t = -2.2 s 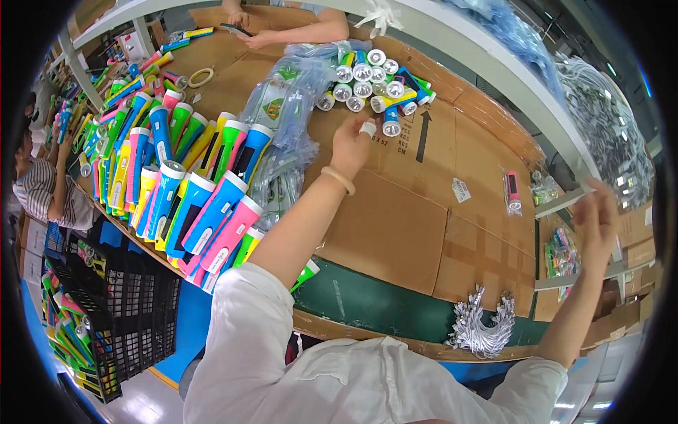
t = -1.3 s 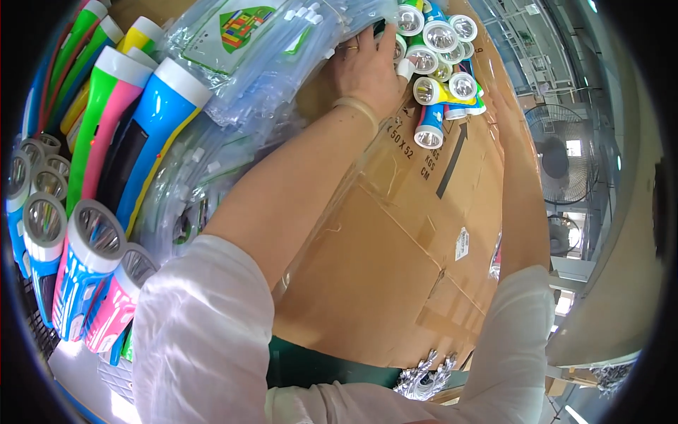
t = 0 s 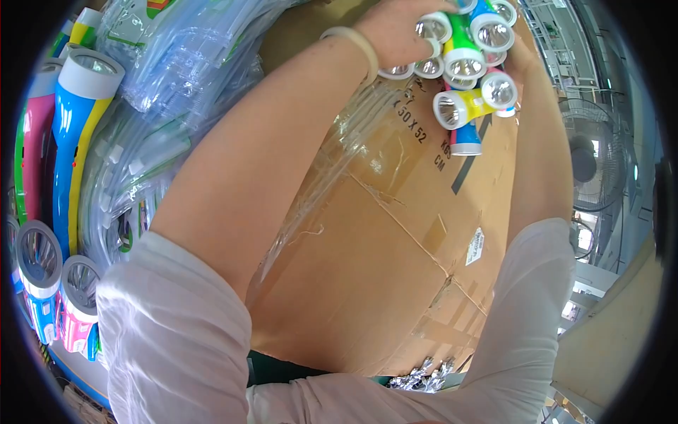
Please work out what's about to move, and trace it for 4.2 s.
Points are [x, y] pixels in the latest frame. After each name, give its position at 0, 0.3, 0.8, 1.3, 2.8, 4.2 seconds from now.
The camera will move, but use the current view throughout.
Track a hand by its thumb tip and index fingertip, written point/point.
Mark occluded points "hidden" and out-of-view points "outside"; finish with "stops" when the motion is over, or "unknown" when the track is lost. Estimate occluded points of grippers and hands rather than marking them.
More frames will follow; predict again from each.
bunch of colorful flashlights: [464, 55] [451, 82] [447, 210] [442, 304] [426, 299] [426, 299]
left hand: [428, 40]/[456, 8] [401, 91]/[433, 45] [382, 243]/[424, 195] [392, 339]/[431, 308] [338, 307]/[342, 299] [354, 359]/[358, 327]
right hand: [486, 16]/[469, 24] [485, 41]/[463, 49] [488, 166]/[465, 164] [473, 281]/[467, 258] [479, 267]/[486, 232] outside

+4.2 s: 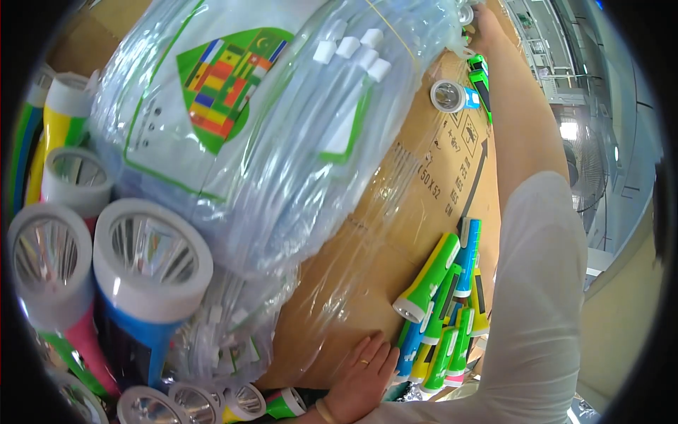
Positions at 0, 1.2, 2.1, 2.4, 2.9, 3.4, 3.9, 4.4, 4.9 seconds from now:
bunch of colorful flashlights: [445, 313] [445, 313] [445, 313] [438, 326] [446, 323] stops
blue and green flashlight: [458, 98] [458, 98] [458, 98] [458, 98] [458, 98] [459, 245] [451, 333] [453, 376] [453, 376]
green and yellow flashlight: [481, 90] [506, 93] [462, 179] [455, 227] [464, 253] stops
green solar flashlight: [466, 19] [473, 197] [473, 197] [473, 197] [473, 197] hidden hidden hidden hidden
left hand: [394, 376]/[394, 350] [394, 369]/[392, 344] [407, 358]/[406, 329] [417, 339]/[418, 312] [415, 350]/[423, 333] [388, 373]/[398, 359] [373, 391]/[385, 382] [383, 381]/[392, 366] [372, 398]/[384, 386]
right hand: outside/[460, 1] [507, 80]/[510, 75] [466, 182]/[470, 155] [457, 244]/[462, 213] [435, 256]/[460, 200] [464, 310]/[478, 279] [441, 353]/[461, 337] [442, 394]/[459, 385] [444, 403]/[454, 399]

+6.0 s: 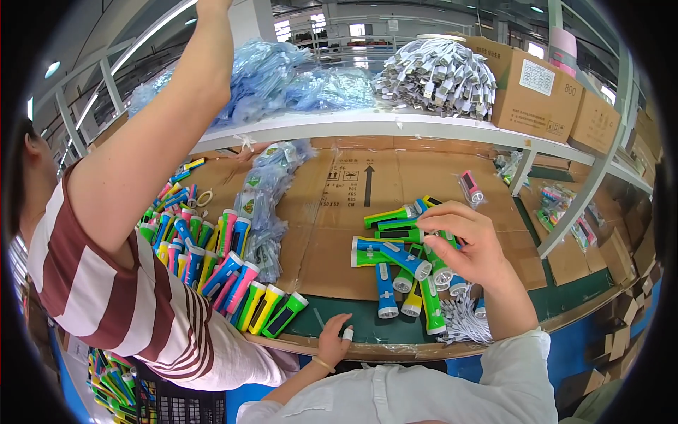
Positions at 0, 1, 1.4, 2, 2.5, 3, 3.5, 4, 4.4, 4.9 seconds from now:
roll of white tape: hidden hidden hidden [217, 106] [212, 186] [203, 211] [169, 216] stops
stack of clear printed plastic bags: [260, 64] [260, 64] [260, 64] [260, 64] [260, 64] [260, 64] [260, 64] [230, 69] [224, 74] [219, 59]
right hand: [427, 243]/[422, 227] [239, 70]/[256, 40] [419, 45]/[434, 37] [216, 85]/[231, 99] [198, 169]/[214, 182] [195, 193]/[203, 185] [242, 70]/[250, 39] [238, 65]/[251, 44] [232, 80]/[228, 44] [220, 38]/[236, 34]

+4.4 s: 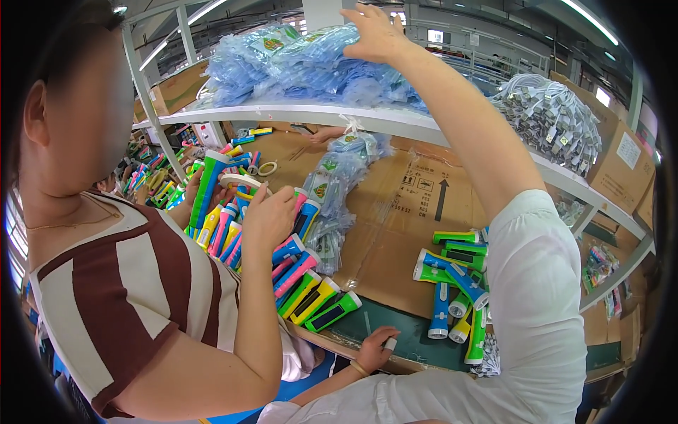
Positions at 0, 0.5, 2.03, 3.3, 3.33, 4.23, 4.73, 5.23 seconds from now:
stack of clear printed plastic bags: [328, 47] [326, 30] [478, 264] [464, 319] [465, 321] [462, 299] [488, 309] [505, 327]
left hand: [390, 340]/[395, 333] [389, 342]/[396, 333] [474, 306]/[463, 282] [431, 349]/[442, 317] [432, 352]/[443, 319] [449, 317]/[447, 295] [476, 326]/[475, 303] [512, 343]/[509, 318]
right hand: [339, 55]/[339, 17] [334, 7]/[349, 9] [501, 304]/[506, 291] [523, 274]/[509, 270] [527, 279]/[514, 277] outside/[474, 423] [493, 416]/[503, 414] [530, 331]/[514, 318]

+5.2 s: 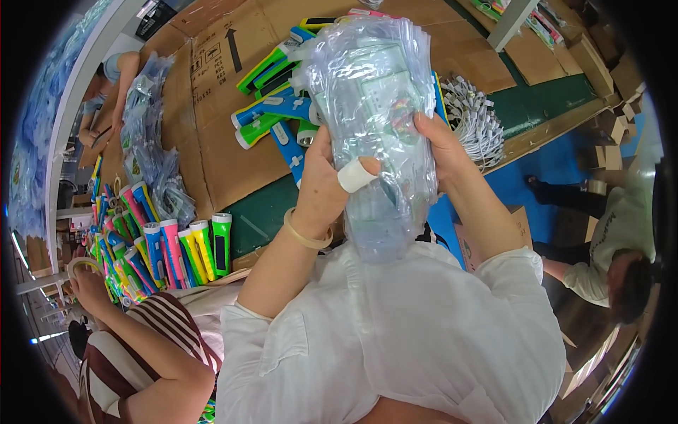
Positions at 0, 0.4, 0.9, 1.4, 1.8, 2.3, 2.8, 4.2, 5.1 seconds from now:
stack of clear printed plastic bags: [371, 127] [407, 139] [388, 150] [398, 145] [383, 146] [369, 136] [371, 125] [336, 151] [370, 142]
left hand: [376, 158]/[360, 116] [388, 155]/[384, 104] [375, 164]/[371, 116] [407, 189]/[378, 121] [395, 185]/[365, 121] [350, 176]/[338, 139] [354, 192]/[351, 172] [346, 190]/[345, 177] [317, 185]/[309, 173]
right hand: [415, 110]/[386, 102] [436, 104]/[382, 105] [413, 106]/[379, 107] [413, 121]/[393, 115] [400, 121]/[372, 123] [396, 112]/[380, 109] [392, 118]/[393, 103] [347, 179]/[356, 131] [385, 152]/[371, 133]

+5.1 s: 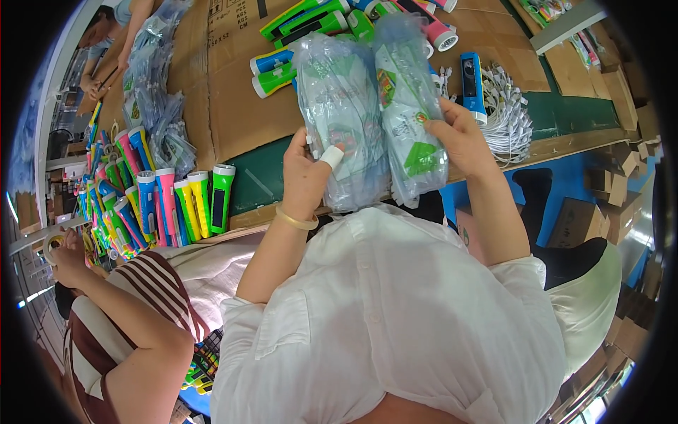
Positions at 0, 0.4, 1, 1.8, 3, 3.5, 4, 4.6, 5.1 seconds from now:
stack of clear printed plastic bags: [409, 111] [452, 96] [350, 83] [356, 67] [503, 77] [370, 124] [363, 136] [326, 182] [326, 182]
stack of clear printed plastic bags: [341, 119] [348, 121] hidden hidden [349, 114] [177, 135] [197, 161] [200, 130] [332, 73]
left hand: [343, 145]/[335, 131] [323, 135]/[293, 108] [332, 109]/[350, 88] [344, 88]/[357, 78] [348, 123]/[328, 106] [137, 172]/[152, 130] [160, 189]/[171, 148] [191, 136]/[182, 124] [245, 86]/[236, 65]
right hand: [423, 125]/[411, 102] [477, 118]/[467, 94] [411, 95]/[449, 35] [374, 83]/[394, 62] [525, 92]/[522, 76] [388, 145]/[373, 109] [345, 125]/[336, 104] [283, 126]/[268, 83] [347, 79]/[345, 51]

